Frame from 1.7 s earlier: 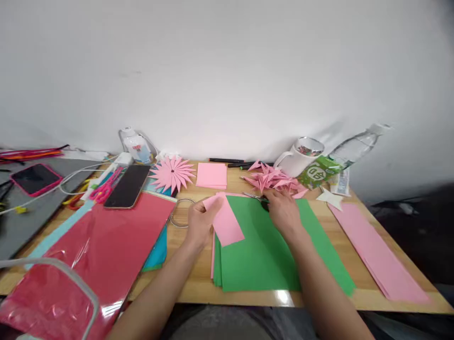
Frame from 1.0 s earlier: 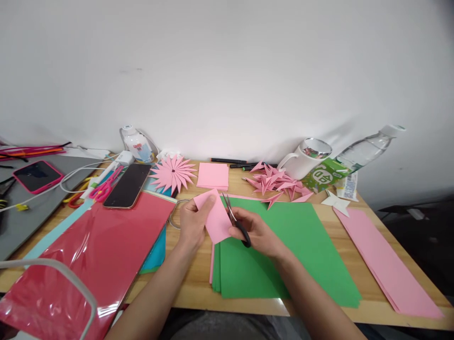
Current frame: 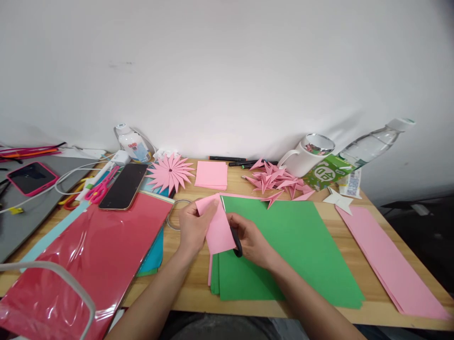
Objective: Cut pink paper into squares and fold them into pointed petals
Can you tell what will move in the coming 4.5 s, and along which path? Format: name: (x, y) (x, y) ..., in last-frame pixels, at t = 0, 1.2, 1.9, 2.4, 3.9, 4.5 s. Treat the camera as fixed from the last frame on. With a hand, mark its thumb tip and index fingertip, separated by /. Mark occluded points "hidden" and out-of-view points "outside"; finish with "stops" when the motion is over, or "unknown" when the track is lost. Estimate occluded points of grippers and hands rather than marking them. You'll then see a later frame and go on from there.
creased pink paper square: (218, 227) (219, 229) (220, 231) (220, 232) (224, 232) (222, 236)
black-handled scissors: (233, 233) (234, 234) (234, 233) (234, 233) (250, 213) (255, 213)
left hand: (217, 201)/(216, 209) (222, 204)/(218, 212) (224, 205)/(219, 215) (226, 205)/(219, 215) (224, 205)/(225, 220) (225, 205)/(224, 218)
right hand: (218, 243)/(220, 232) (217, 247)/(226, 232) (216, 246)/(227, 231) (218, 242)/(226, 230) (233, 215)/(240, 208) (238, 215)/(246, 206)

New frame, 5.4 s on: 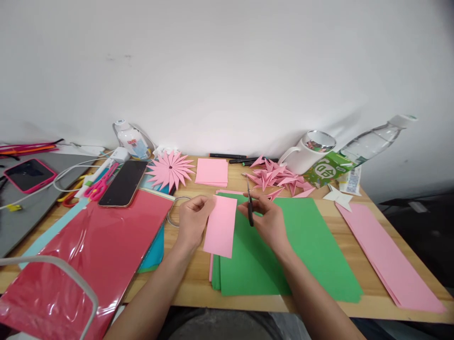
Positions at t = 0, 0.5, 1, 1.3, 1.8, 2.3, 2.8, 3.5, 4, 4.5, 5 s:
creased pink paper square: (221, 226) (225, 208) (223, 199) (223, 198) (234, 213) (234, 219) (231, 215) (230, 216) (229, 216) (234, 219) (234, 218)
black-handled scissors: (250, 206) (264, 201) (268, 198) (270, 199) (274, 200) stops
left hand: (218, 198)/(213, 212) (214, 193)/(209, 192) (210, 194)/(203, 193) (210, 194)/(204, 194) (224, 212)/(228, 188) (226, 235)/(229, 235) (233, 243)/(232, 243) (235, 258)/(245, 248) (234, 255)/(243, 246) stops
right hand: (240, 207)/(244, 197) (267, 205)/(264, 190) (277, 202)/(274, 190) (259, 197)/(255, 196) (240, 231)/(236, 231) (237, 248)/(237, 236) (237, 245)/(238, 244) (234, 231)/(232, 224) (236, 220)/(232, 217) (258, 196)/(252, 187) (291, 189)/(301, 183)

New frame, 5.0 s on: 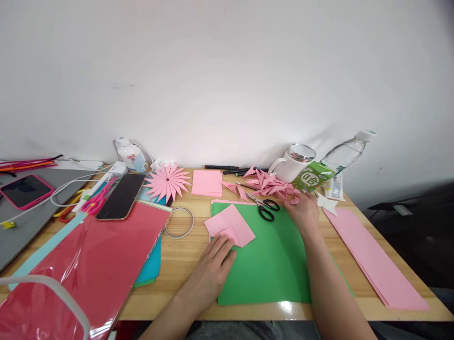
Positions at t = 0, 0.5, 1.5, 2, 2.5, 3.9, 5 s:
folded pink paper petal: (294, 201) (308, 199) hidden hidden hidden hidden hidden
right hand: (283, 197)/(291, 191) (309, 203)/(310, 202) (289, 192)/(290, 193) (294, 190)/(291, 185) (301, 194)/(293, 192) (299, 187)/(296, 187) (292, 188)/(287, 188)

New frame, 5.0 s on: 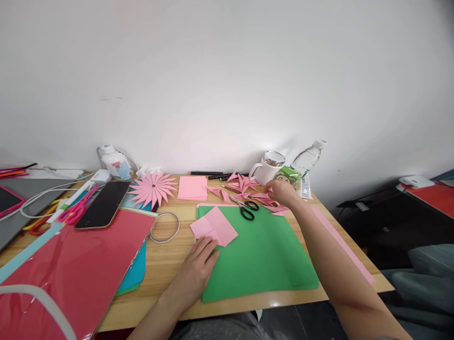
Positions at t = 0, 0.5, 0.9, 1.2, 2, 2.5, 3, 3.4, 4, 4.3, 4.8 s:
right hand: (269, 191)/(265, 191) (257, 183)/(256, 183) (273, 183)/(271, 183) (262, 182)/(258, 179) (261, 183)/(263, 184) (247, 190)/(247, 189) (265, 184)/(262, 183) (258, 180)/(253, 179) (246, 183)/(242, 180) (235, 185)/(230, 183) (225, 196)/(225, 196)

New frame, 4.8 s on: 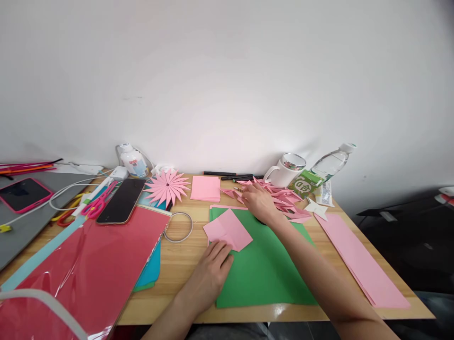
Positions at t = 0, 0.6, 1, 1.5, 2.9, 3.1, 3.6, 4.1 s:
left hand: (227, 263)/(235, 260) (227, 266)/(234, 262) (228, 270)/(234, 263) (224, 271)/(233, 260) (233, 273)/(234, 256) (232, 275)/(234, 257) (237, 280)/(234, 256) (228, 266)/(229, 249)
right hand: (240, 198)/(239, 197) (257, 190)/(253, 184) (232, 239)/(234, 243) (231, 240)/(235, 245) (235, 247)/(226, 241) (235, 247)/(225, 241) (233, 245)/(226, 241) (234, 250)/(232, 251)

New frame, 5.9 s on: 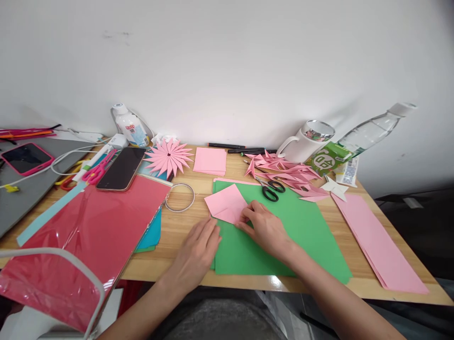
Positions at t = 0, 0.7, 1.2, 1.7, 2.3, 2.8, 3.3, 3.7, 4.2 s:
left hand: (220, 237)/(222, 225) (229, 236)/(229, 223) (226, 230)/(235, 221) (228, 226)/(237, 219) (232, 224)/(236, 219) (234, 223)/(238, 219) (232, 222)/(238, 219) stops
right hand: (239, 222)/(243, 224) (253, 227)/(243, 229) (237, 219)/(242, 216) (238, 216)/(243, 218) (237, 215)/(240, 217) (235, 214)/(237, 216) (243, 236)/(231, 222) (240, 240)/(228, 222) (240, 239)/(228, 223)

